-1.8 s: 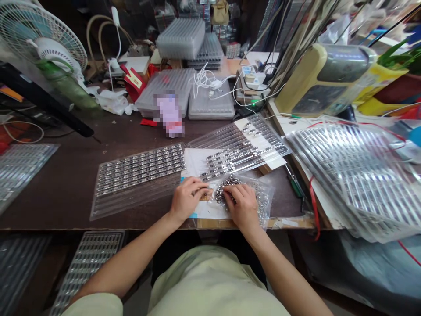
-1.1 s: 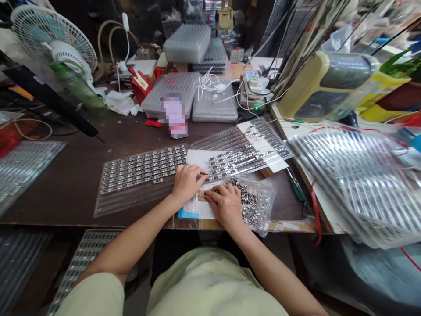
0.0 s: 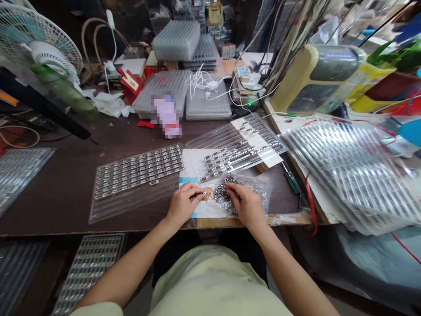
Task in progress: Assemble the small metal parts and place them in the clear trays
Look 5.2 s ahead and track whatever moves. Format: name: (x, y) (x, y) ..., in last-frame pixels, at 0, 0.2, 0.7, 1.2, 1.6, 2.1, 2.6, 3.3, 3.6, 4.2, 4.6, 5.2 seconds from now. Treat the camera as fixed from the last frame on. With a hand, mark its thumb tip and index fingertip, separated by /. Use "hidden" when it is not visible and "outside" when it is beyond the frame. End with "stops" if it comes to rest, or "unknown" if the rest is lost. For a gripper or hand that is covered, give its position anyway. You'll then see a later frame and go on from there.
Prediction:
small metal clasp: (203, 193) (203, 194) (198, 187) (201, 184) (211, 192) (210, 192) (182, 189) (145, 185) stops
small metal clasp: hidden hidden hidden hidden hidden hidden hidden (196, 185) (202, 191) (204, 193) (198, 187) (207, 186)
left hand: (206, 194)/(207, 191) (206, 194)/(207, 191) (198, 188)/(200, 186) (203, 185)/(204, 184) (213, 194)/(214, 191) (210, 191)/(212, 189) (172, 177)/(174, 176) (196, 186)/(198, 183) (200, 191)/(203, 188) (206, 194)/(207, 192) (199, 188)/(200, 186) (209, 188)/(210, 185)
right hand: (230, 190)/(224, 186) (228, 190)/(223, 189) (201, 193)/(200, 192) (226, 192)/(224, 189) (229, 188)/(228, 187) (227, 190)/(222, 186) (203, 193)/(203, 192) (225, 191)/(225, 189) (228, 188)/(225, 185) (224, 190)/(220, 190) (202, 193)/(201, 191) (223, 192)/(221, 191)

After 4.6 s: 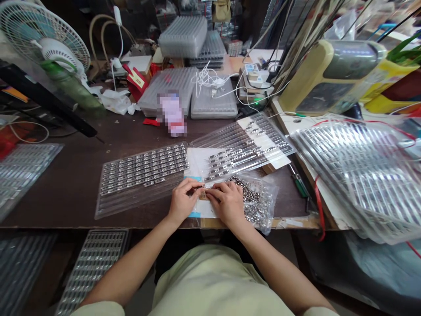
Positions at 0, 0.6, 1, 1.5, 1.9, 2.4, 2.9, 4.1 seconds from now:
small metal clasp: (203, 187) (212, 186) (216, 193) (198, 179) hidden hidden hidden hidden
small metal clasp: hidden hidden hidden hidden hidden (198, 173) (206, 191) (202, 185)
left hand: (203, 188)/(204, 186) (213, 188)/(215, 185) (217, 194)/(219, 192) (200, 180)/(201, 177) (176, 177)/(177, 176) (198, 177)/(199, 172) (207, 193)/(209, 189) (202, 185)/(203, 184)
right hand: (206, 193)/(205, 191) (228, 192)/(226, 192) (232, 191)/(228, 188) (215, 193)/(217, 194) (207, 192)/(206, 192) (229, 194)/(228, 190) (232, 192)/(228, 191) (223, 194)/(220, 187)

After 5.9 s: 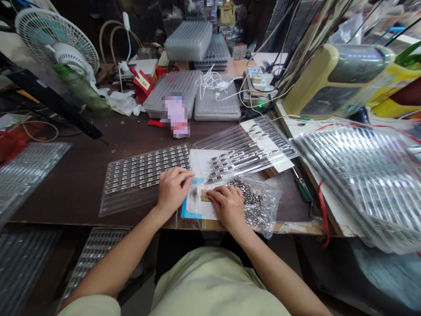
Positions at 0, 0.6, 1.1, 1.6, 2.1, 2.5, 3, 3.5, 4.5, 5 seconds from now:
small metal clasp: hidden (200, 182) (210, 195) (209, 192) (203, 186) (217, 193) (218, 195) hidden hidden hidden
small metal clasp: hidden hidden hidden hidden hidden hidden hidden hidden (200, 182) (209, 194)
left hand: (192, 177)/(193, 176) (199, 186)/(202, 182) (211, 196)/(213, 193) (207, 193)/(210, 191) (203, 187)/(204, 185) (218, 193)/(220, 190) (218, 196)/(220, 194) (189, 174)/(189, 173) (199, 182)/(202, 180) (209, 195)/(211, 192)
right hand: (209, 195)/(207, 193) (230, 194)/(229, 193) (239, 194)/(230, 186) (221, 194)/(221, 194) (222, 195)/(221, 187) (233, 193)/(229, 191) (238, 192)/(231, 189) (210, 196)/(213, 197) (230, 193)/(230, 193) (237, 193)/(230, 192)

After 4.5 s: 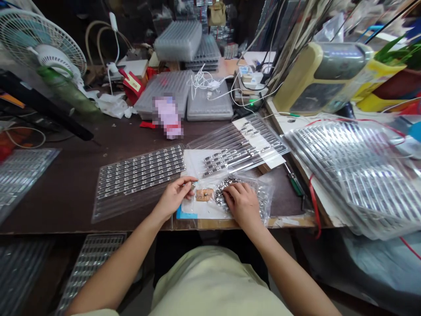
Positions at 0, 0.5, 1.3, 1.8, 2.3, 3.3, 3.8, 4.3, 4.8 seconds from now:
small metal clasp: (194, 182) (204, 194) (199, 187) (200, 185) (212, 194) hidden hidden hidden hidden
small metal clasp: hidden hidden hidden hidden hidden hidden (196, 180) (204, 193) (206, 194)
left hand: (193, 182)/(197, 179) (204, 195)/(206, 191) (198, 189)/(199, 187) (200, 186)/(202, 185) (213, 195)/(215, 192) (195, 174)/(195, 174) (192, 182)/(197, 178) (204, 194)/(206, 191) (206, 195)/(208, 192)
right hand: (224, 191)/(224, 191) (231, 190)/(224, 190) (202, 193)/(201, 192) (220, 194)/(218, 194) (228, 192)/(221, 187) (203, 194)/(202, 192) (222, 193)/(222, 194) (226, 190)/(225, 192) (222, 190)/(218, 188)

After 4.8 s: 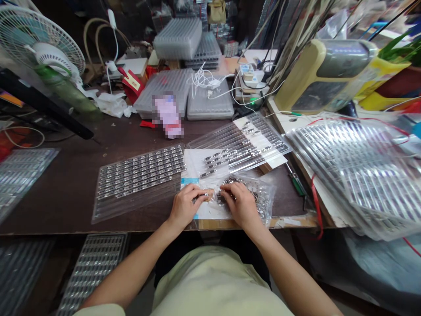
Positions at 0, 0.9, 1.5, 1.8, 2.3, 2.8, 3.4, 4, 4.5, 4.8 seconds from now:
small metal clasp: hidden hidden hidden hidden (205, 175) (194, 182) (205, 194) (199, 189) (201, 186) (213, 193)
left hand: (207, 195)/(209, 192) (214, 194)/(216, 191) (215, 197)/(217, 194) (186, 175)/(186, 173) (204, 175)/(202, 175) (192, 185)/(195, 181) (206, 195)/(208, 193) (200, 190)/(201, 188) (201, 186)/(202, 185) (214, 194)/(216, 190)
right hand: (223, 190)/(219, 188) (225, 194)/(223, 192) (227, 191)/(223, 191) (208, 194)/(211, 195) (204, 195)/(202, 193) (226, 194)/(226, 192) (228, 190)/(227, 190) (204, 194)/(206, 193) (224, 195)/(222, 192) (228, 191)/(225, 189)

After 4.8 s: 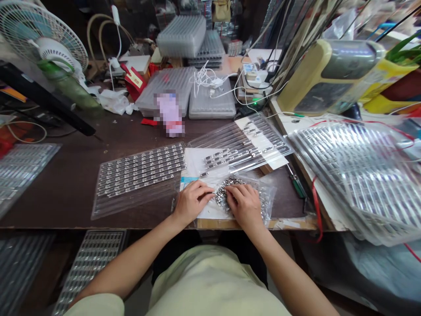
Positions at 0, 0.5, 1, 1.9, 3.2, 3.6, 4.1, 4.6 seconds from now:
small metal clasp: hidden hidden hidden (196, 188) (198, 187) (207, 187) (213, 193) (193, 175)
left hand: (213, 194)/(215, 190) (214, 196)/(217, 194) (174, 173)/(176, 172) (197, 190)/(198, 186) (198, 188)/(199, 186) (207, 189)/(208, 186) (213, 194)/(215, 192) (194, 175)/(195, 174)
right hand: (228, 191)/(225, 189) (229, 191)/(223, 188) (204, 194)/(205, 194) (226, 193)/(225, 190) (214, 193)/(212, 184) (226, 191)/(225, 191) (233, 189)/(227, 184) (209, 194)/(211, 195)

